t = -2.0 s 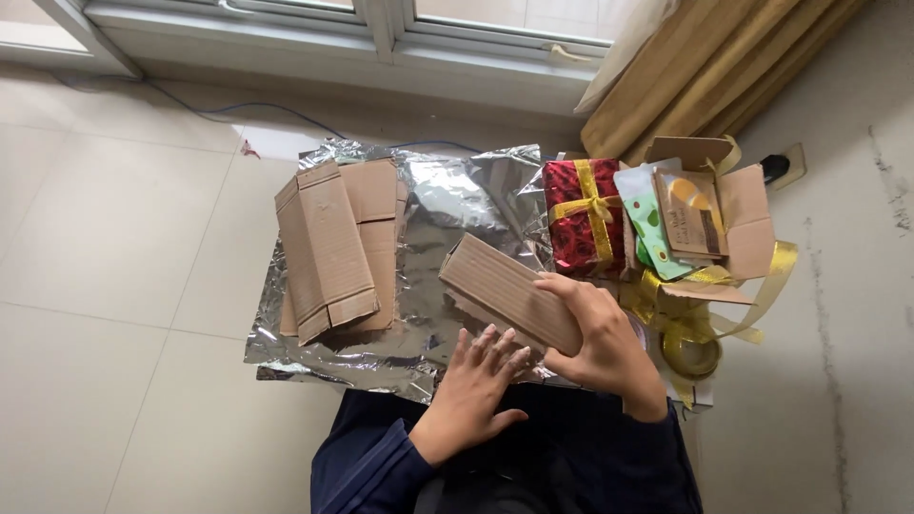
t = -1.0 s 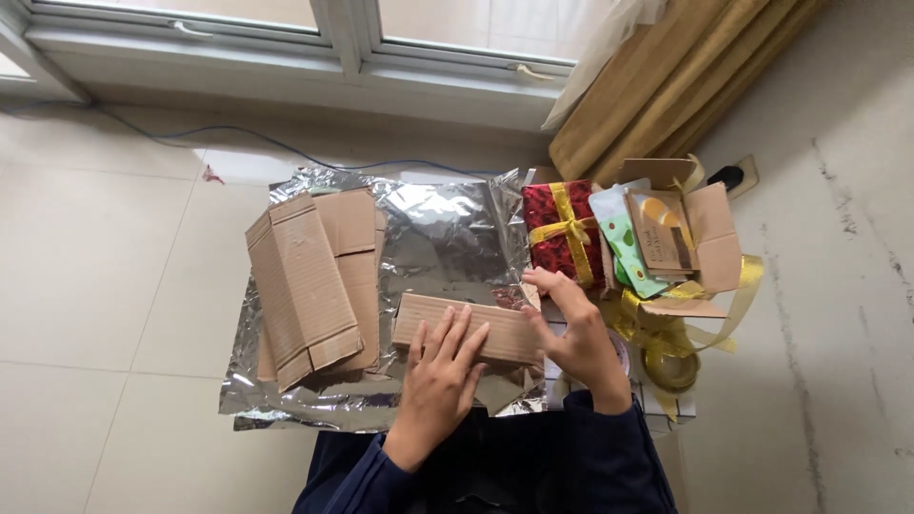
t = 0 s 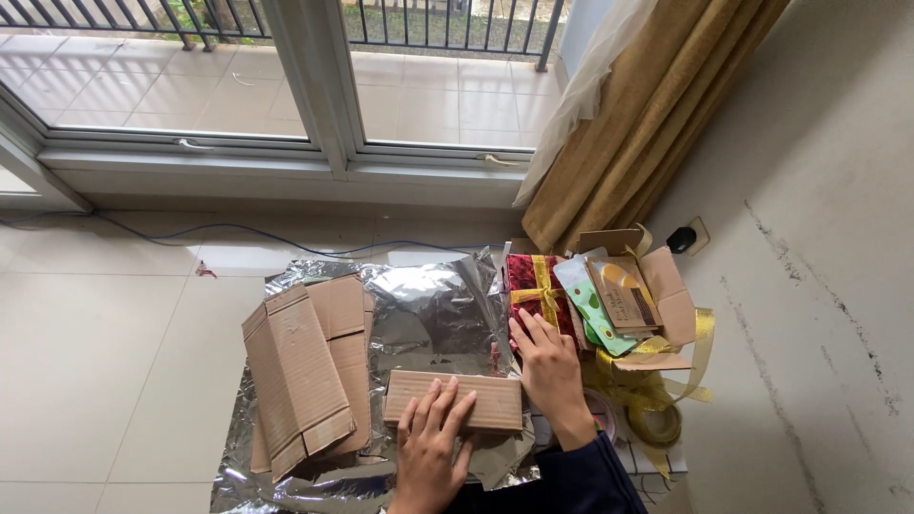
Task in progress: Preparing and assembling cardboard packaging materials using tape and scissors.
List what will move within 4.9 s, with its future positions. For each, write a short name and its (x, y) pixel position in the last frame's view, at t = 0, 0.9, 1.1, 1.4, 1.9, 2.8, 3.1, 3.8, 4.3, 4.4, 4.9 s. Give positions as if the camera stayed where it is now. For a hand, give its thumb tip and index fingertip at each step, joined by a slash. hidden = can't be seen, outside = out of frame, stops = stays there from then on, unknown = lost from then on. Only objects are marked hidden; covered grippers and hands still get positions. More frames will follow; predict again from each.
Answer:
long brown cardboard box: (454, 401) (448, 403) (449, 403) (453, 381) (459, 366) (449, 387) (450, 386) (452, 395) (462, 404) stops
red and silver wrapping paper sheet: (437, 340) (438, 344) (438, 344) (439, 333) (438, 321) (442, 334) (444, 334) (444, 343) (447, 352) stops
left hand: (471, 440)/(471, 392) (478, 449)/(467, 395) (455, 448)/(459, 413) (450, 454)/(426, 424) (456, 449)/(432, 407) (470, 483)/(459, 434) (469, 484)/(458, 438) (463, 484)/(451, 442) (466, 496)/(457, 452) stops
right hand: (521, 345)/(514, 318) (460, 459)/(468, 386) (467, 439)/(467, 380) (468, 413)/(469, 357) (477, 403)/(478, 342) (473, 413)/(455, 355) (471, 413)/(455, 357) (480, 424)/(464, 367) (493, 436)/(476, 381) (494, 437)/(477, 381) (483, 437)/(483, 387)

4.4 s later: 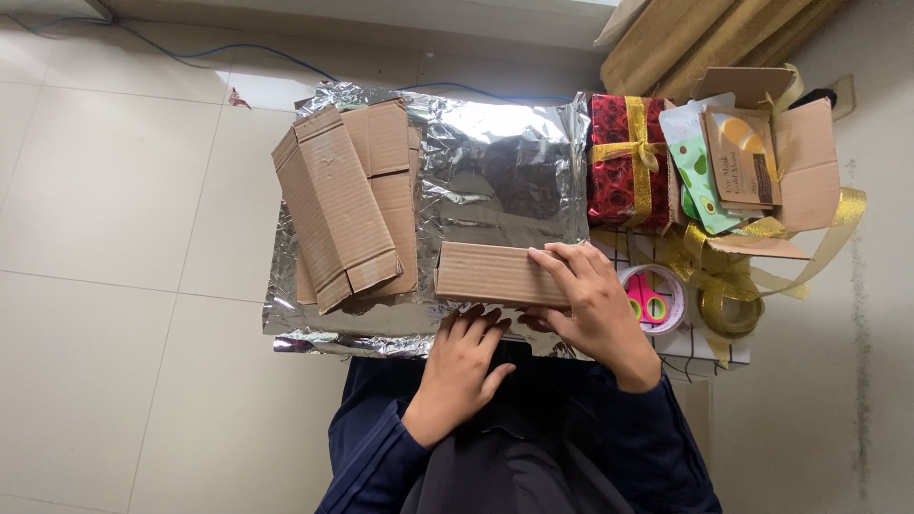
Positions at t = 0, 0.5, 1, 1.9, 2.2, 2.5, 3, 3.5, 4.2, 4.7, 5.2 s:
red and silver wrapping paper sheet: (503, 214) (499, 218) (500, 218) (504, 213) (504, 211) (504, 211) (503, 209) (503, 210) (504, 236) (500, 236) (495, 238)
left hand: (508, 364)/(502, 321) (508, 366)/(503, 321) (510, 365)/(503, 322) (491, 325)/(492, 267) (498, 303)/(491, 264) (496, 301)/(492, 266) (495, 301)/(491, 266) (495, 303)/(491, 264) (496, 320)/(491, 279) (488, 284)/(481, 266) (490, 286)/(482, 263)
right hand: (545, 311)/(534, 251) (535, 311)/(542, 258) (536, 368)/(556, 335) (573, 313)/(581, 321) (574, 308)/(582, 315) (576, 305)/(584, 312) (559, 301)/(566, 277) (558, 307)/(554, 266) (570, 310)/(554, 280) (621, 258)/(603, 237) (526, 335)/(525, 277)

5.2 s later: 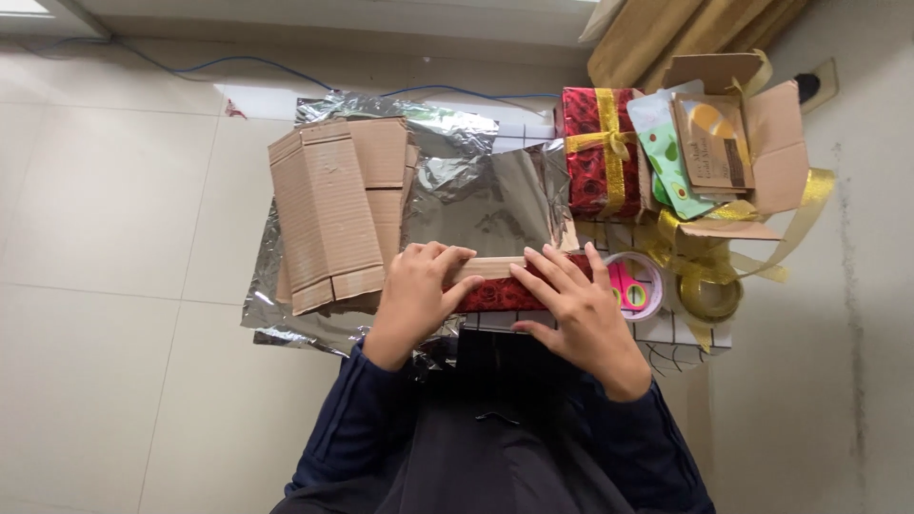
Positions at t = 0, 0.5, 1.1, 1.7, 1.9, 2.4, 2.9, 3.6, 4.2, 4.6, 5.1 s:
long brown cardboard box: (491, 274) (488, 279) (494, 284) (508, 279) stops
left hand: (478, 280)/(472, 258) (433, 335)/(395, 301) (409, 318)/(417, 320) (486, 306)/(446, 252) (487, 305)/(447, 252) (483, 305)/(445, 252) (478, 307)/(426, 256) (487, 309)/(440, 254) (486, 317)/(440, 257) (476, 306)/(439, 260) (464, 302)/(455, 289)
right hand: (514, 326)/(511, 270) (527, 323)/(513, 276) (535, 328)/(522, 280) (532, 326)/(541, 260) (566, 319)/(596, 263) (587, 313)/(597, 272) (577, 314)/(586, 298) (595, 297)/(598, 313) (595, 295)/(599, 313) (595, 296)/(593, 301) (595, 295)/(597, 306)

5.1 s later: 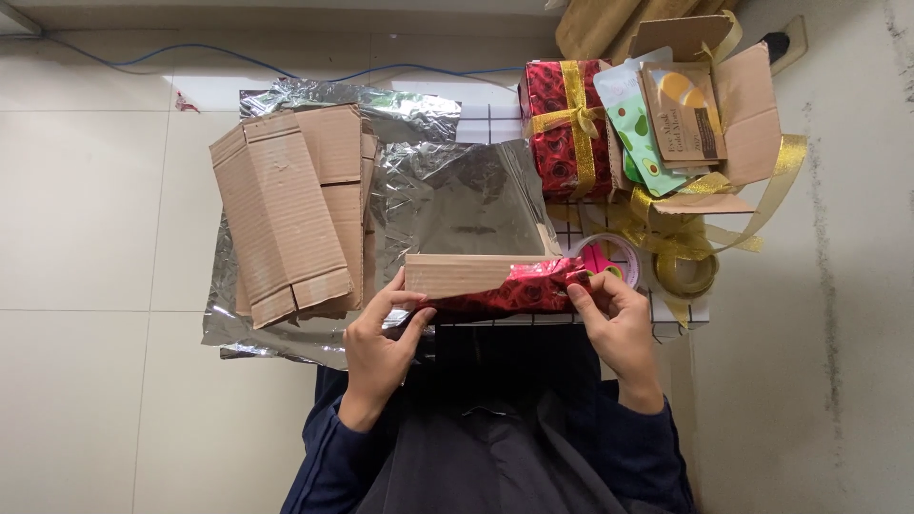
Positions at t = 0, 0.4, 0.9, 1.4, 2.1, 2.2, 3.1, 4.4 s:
left hand: (435, 308)/(424, 295) (426, 303)/(418, 307) (424, 301)/(415, 311) (424, 299)/(412, 311) (424, 299)/(412, 311) (424, 299)/(412, 311) (430, 299)/(414, 311) (426, 297)/(410, 301)

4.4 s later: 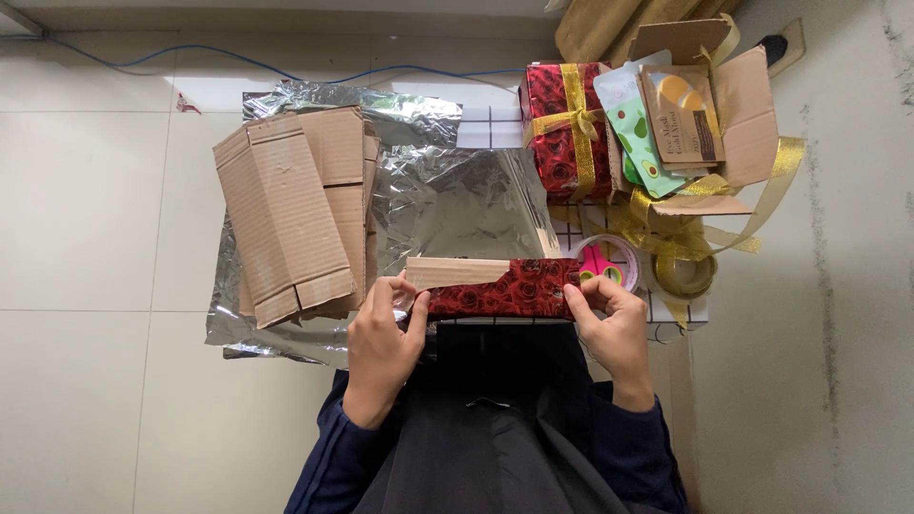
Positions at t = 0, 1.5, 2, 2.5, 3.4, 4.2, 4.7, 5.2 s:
long brown cardboard box: (478, 278) (496, 291) (487, 296) stops
red and silver wrapping paper sheet: (466, 234) (478, 229) (460, 228) (444, 230) (451, 236) stops
white tape roll: (604, 264) (612, 265) (497, 216) (473, 223) (505, 230) (503, 231) (491, 231) (484, 232)
left hand: (430, 294)/(414, 297) (492, 279)/(499, 262) (476, 274)/(485, 263) (474, 268)/(482, 249) (490, 284)/(502, 261) (492, 288)/(497, 270) (496, 281)/(486, 253) (491, 285)/(486, 256)
right hand: (567, 290)/(568, 302) (627, 312)/(621, 300) (497, 264)/(490, 254) (485, 278)/(483, 264) (516, 264)/(500, 263) (507, 267)/(498, 273) (502, 278)/(494, 277) (494, 282)/(489, 276)

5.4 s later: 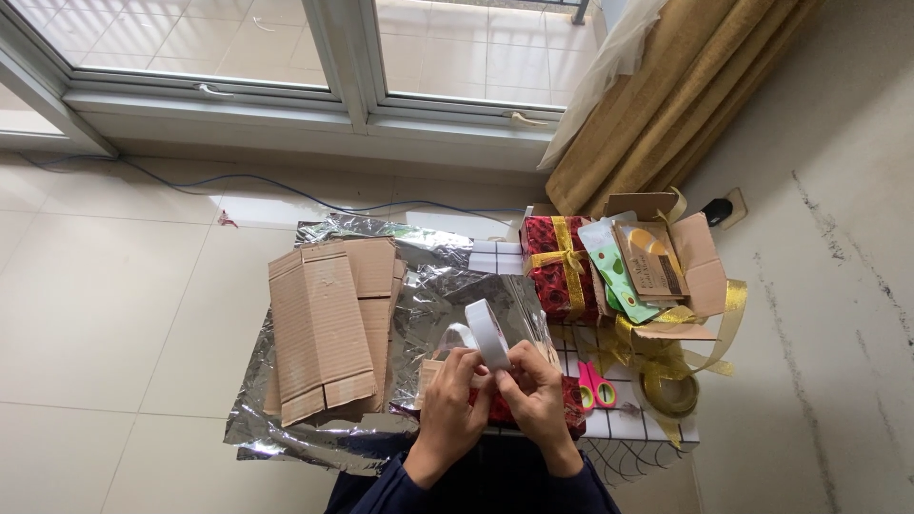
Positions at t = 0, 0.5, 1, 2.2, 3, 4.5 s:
left hand: (491, 380)/(488, 360) (495, 379)/(489, 356) (490, 382)/(485, 367) (491, 381)/(485, 368) (476, 363)/(476, 348) (465, 364)/(463, 365)
right hand: (497, 376)/(495, 375) (499, 383)/(490, 373) (498, 381)/(492, 373) (500, 376)/(490, 368) (488, 369)/(481, 345) (478, 372)/(482, 361)

